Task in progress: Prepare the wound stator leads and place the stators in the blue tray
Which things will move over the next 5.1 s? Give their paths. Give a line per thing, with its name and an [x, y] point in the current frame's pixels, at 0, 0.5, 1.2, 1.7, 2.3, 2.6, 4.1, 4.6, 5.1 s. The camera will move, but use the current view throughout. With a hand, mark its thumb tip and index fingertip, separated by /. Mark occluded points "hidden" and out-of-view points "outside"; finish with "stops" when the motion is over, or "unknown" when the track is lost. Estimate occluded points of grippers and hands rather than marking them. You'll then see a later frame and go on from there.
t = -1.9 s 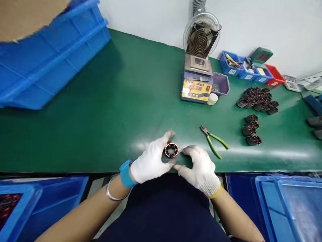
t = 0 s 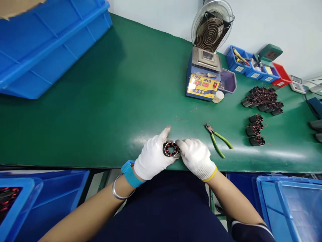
copper-wound black stator: [171, 149] [172, 149] [174, 152] [173, 154] [175, 153] [173, 151] hidden [180, 162] [168, 144]
left hand: [179, 152]/[170, 127] [175, 152]/[172, 129] [176, 154]/[179, 148] [175, 155]/[179, 150] [176, 153]/[178, 151] [173, 162]/[179, 141] unknown
right hand: [183, 150]/[178, 145] [181, 159]/[181, 152] [194, 154]/[192, 152] [183, 153]/[180, 153] [178, 156]/[181, 156] [177, 153]/[180, 158] unknown

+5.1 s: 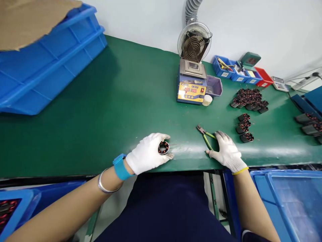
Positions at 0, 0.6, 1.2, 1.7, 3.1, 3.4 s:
copper-wound black stator: [163, 147] [167, 142] [167, 141] [167, 141] hidden hidden
green-handled cutting pliers: [207, 137] [216, 138] [189, 162] [188, 161] stops
left hand: [171, 153]/[168, 139] [172, 140]/[172, 146] [173, 140]/[173, 144] stops
right hand: [209, 149]/[217, 133] [210, 147]/[214, 131] [185, 174]/[181, 162] [184, 171]/[179, 155] [185, 171]/[179, 153] [184, 169]/[178, 152]

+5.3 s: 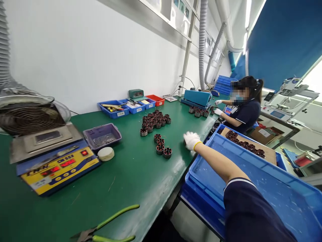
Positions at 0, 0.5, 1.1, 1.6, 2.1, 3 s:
small cluster of wound stators: [162, 146] [163, 145] [154, 144] [139, 154] [137, 157] [151, 150]
right hand: [182, 148]/[183, 143] [170, 161]/[165, 137] [152, 158]/[148, 138] [148, 166]/[147, 140] [139, 178]/[135, 145] [142, 143]/[145, 142]

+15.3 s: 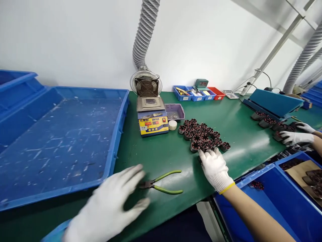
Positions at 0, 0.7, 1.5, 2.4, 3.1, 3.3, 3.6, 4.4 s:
small white jar: [173, 126] [172, 125] [163, 157] stops
round white jar lid: [173, 123] [172, 122] [162, 153] [168, 139] stops
right hand: [204, 163]/[200, 151] [171, 129]/[174, 123] [164, 164]/[163, 149] [192, 154]/[196, 135] [157, 176]/[162, 148] [153, 165]/[154, 167] [152, 164]/[152, 167] [148, 163]/[145, 166]

